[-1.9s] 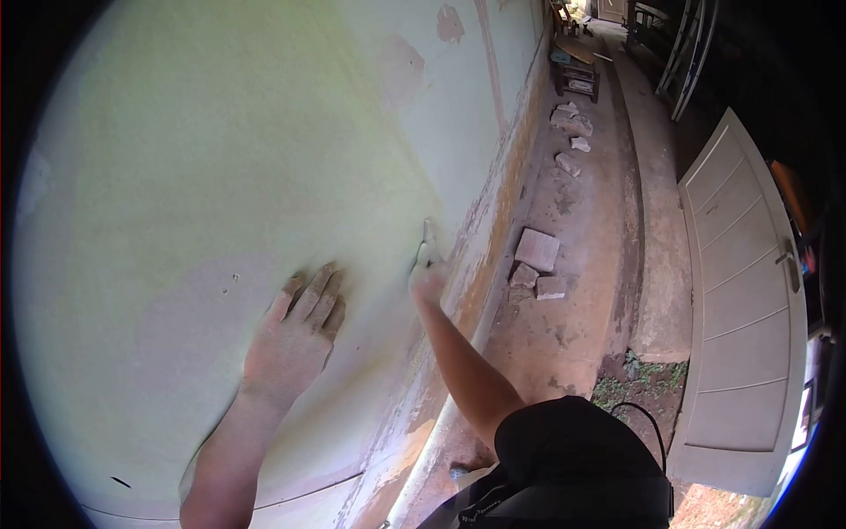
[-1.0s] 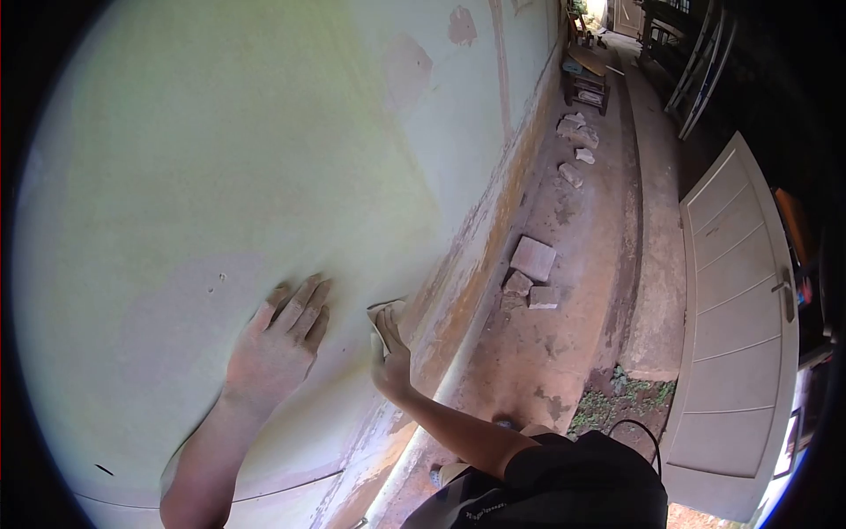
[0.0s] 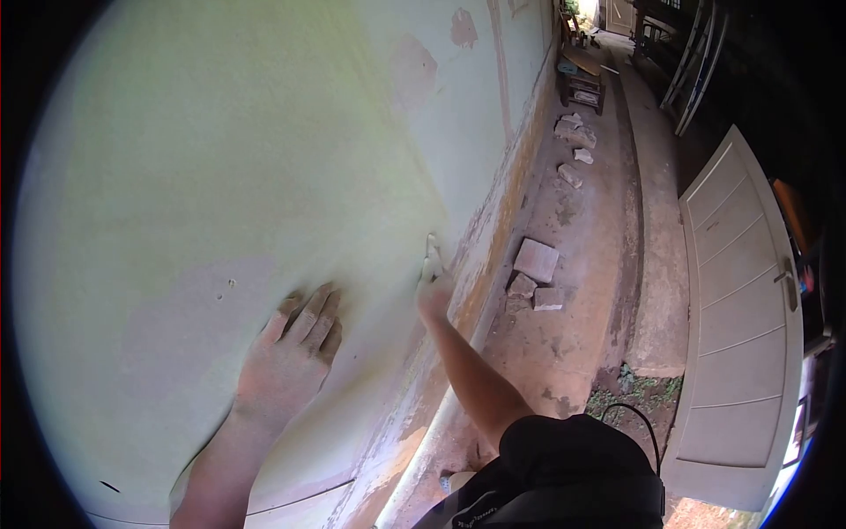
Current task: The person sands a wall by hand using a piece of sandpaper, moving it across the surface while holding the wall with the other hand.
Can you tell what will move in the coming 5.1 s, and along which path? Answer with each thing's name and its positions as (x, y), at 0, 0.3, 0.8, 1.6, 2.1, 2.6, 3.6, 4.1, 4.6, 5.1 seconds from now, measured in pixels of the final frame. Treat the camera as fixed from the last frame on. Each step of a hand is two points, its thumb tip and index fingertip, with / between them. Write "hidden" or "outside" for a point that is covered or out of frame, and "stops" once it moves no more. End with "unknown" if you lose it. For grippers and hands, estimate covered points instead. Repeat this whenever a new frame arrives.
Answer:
folded piece of sandpaper: (434, 251) (416, 274) (447, 233) (443, 231) (421, 256) (366, 331) (407, 284) (363, 345) (415, 266) (411, 257)
left hand: (321, 350)/(325, 322) (318, 347)/(324, 323) (322, 346)/(327, 320) (319, 350)/(325, 324) (318, 347)/(321, 322) (323, 347)/(324, 322) (273, 407)/(265, 376) (275, 410)/(267, 379) (276, 410)/(268, 380) (259, 439)/(253, 409)
right hand: (426, 261)/(430, 253) (407, 288)/(412, 277) (439, 245)/(441, 245) (430, 251)/(435, 248) (412, 269)/(419, 259) (361, 350)/(363, 327) (396, 292)/(402, 282) (351, 365)/(355, 343) (407, 280)/(406, 281) (394, 260)/(411, 239)

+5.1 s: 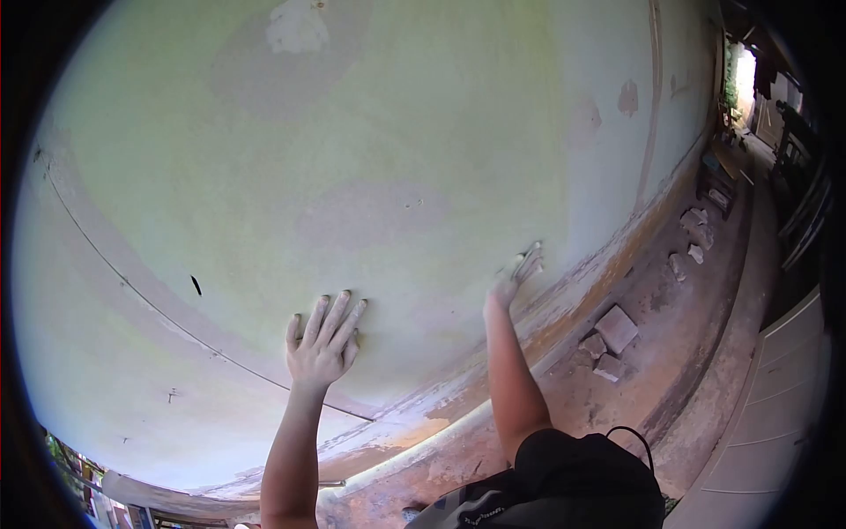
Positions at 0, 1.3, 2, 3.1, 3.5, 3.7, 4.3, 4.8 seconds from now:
folded piece of sandpaper: (529, 261) (506, 280) (520, 293) (500, 312) (557, 279) (518, 309) (539, 293) (542, 289)
left hand: (348, 327)/(363, 301) (317, 331)/(329, 293) (361, 314)/(374, 284) (436, 305)/(457, 280) (450, 303)/(470, 286) (467, 301)/(482, 287) (489, 295)/(499, 283) (492, 298)/(502, 286)
right hand: (516, 256)/(533, 248) (487, 285)/(490, 274) (509, 294)/(515, 286) (495, 313)/(502, 302) (551, 279)/(554, 277) (512, 307)/(520, 299) (536, 294)/(541, 287) (539, 292)/(541, 286)

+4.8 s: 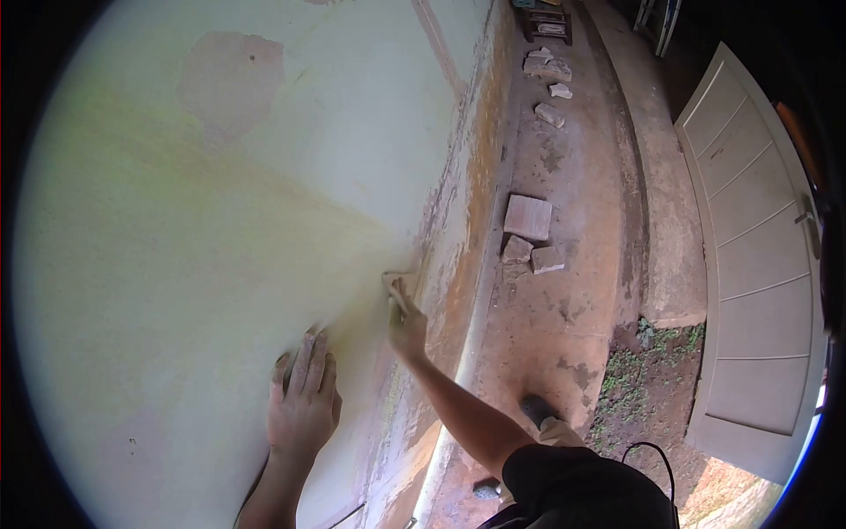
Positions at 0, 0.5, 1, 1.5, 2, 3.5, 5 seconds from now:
folded piece of sandpaper: (397, 287) (408, 275) (409, 246) (409, 248) (400, 238) (387, 274) (357, 342)
left hand: (327, 385)/(327, 361) (334, 384)/(333, 359) (336, 382)/(335, 361) (337, 382)/(335, 360) (339, 384)/(337, 362) (345, 386)/(340, 360) (281, 444)/(274, 409)
right hand: (394, 296)/(394, 284) (401, 286)/(406, 272) (403, 265)/(403, 253) (403, 265)/(405, 255) (393, 258)/(398, 246) (383, 288)/(388, 283) (353, 355)/(354, 335)

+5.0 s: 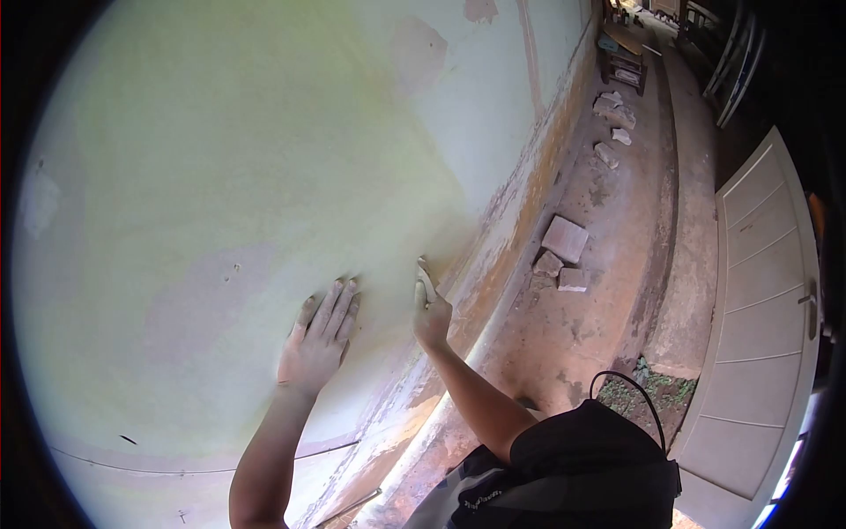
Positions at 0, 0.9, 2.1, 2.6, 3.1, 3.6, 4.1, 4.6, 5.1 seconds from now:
folded piece of sandpaper: (424, 274) (378, 342) (425, 273) (447, 256) (417, 284) (403, 307) (383, 330) (428, 273) (456, 253)
left hand: (341, 334)/(352, 298) (292, 423)/(287, 401) (307, 391)/(310, 367) (291, 409)/(284, 388) (294, 404)/(286, 386) (300, 405)/(289, 389) stops
right hand: (419, 282)/(422, 269) (359, 347)/(379, 323) (413, 283)/(426, 260) (433, 256)/(445, 240) (405, 286)/(421, 263) (388, 310)/(404, 285) (373, 333)/(385, 302) (416, 276)/(430, 257) (442, 249)/(455, 234)

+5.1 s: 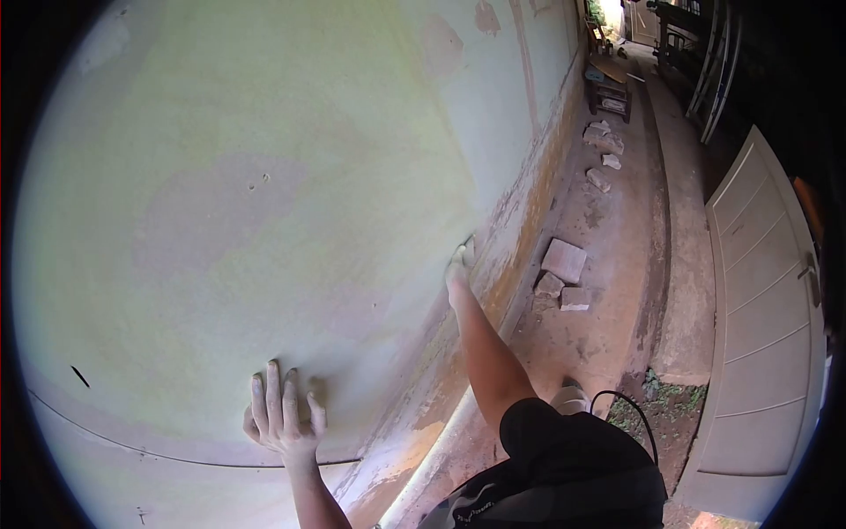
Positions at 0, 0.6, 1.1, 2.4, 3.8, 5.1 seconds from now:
folded piece of sandpaper: (467, 251) (468, 242) (428, 276) (432, 297) hidden (441, 302)
left hand: (303, 393)/(287, 373) (314, 374)/(297, 353) (316, 375)/(304, 355) (311, 364)/(332, 329) (317, 307)/(325, 283) (339, 312)/(346, 289)
right hand: (453, 245)/(464, 234) (451, 239)/(463, 230) (413, 276)/(428, 252) (416, 294)/(434, 278) unknown

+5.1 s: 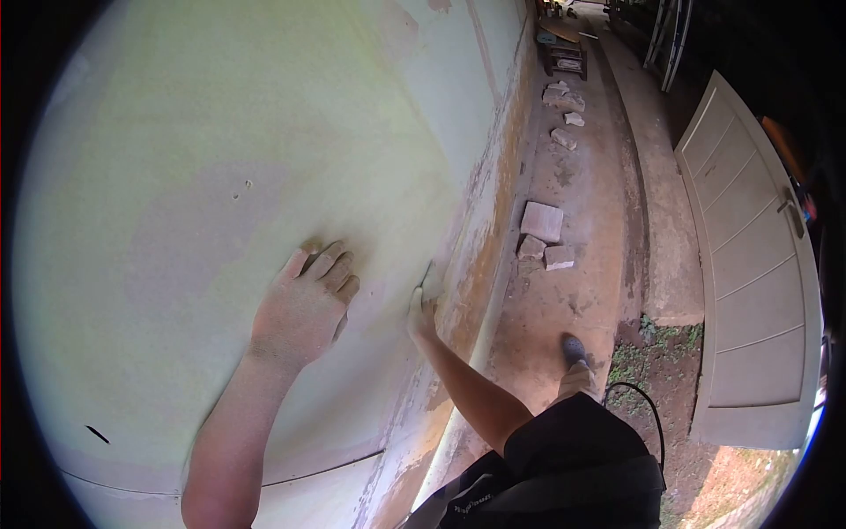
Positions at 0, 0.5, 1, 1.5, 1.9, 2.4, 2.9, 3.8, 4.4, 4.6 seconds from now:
folded piece of sandpaper: (431, 280) (433, 274) (436, 267) (443, 257) (426, 281) (419, 299) (418, 306) (447, 249) (447, 250) (402, 290)
left hand: (340, 306)/(342, 282) (340, 310)/(343, 288) (343, 315)/(347, 294) (343, 323)/(349, 301) (341, 328)/(346, 308) (345, 327)/(349, 308) (348, 325)/(351, 306) (349, 329)/(353, 312) stops
right hand: (414, 285)/(427, 275) (424, 283)/(426, 277) (430, 274)/(431, 278) (432, 264)/(430, 272) (418, 286)/(418, 287) (412, 303)/(416, 291) (413, 305)/(418, 292) (437, 256)/(443, 247) (442, 253)/(446, 247) (394, 299)/(397, 285)

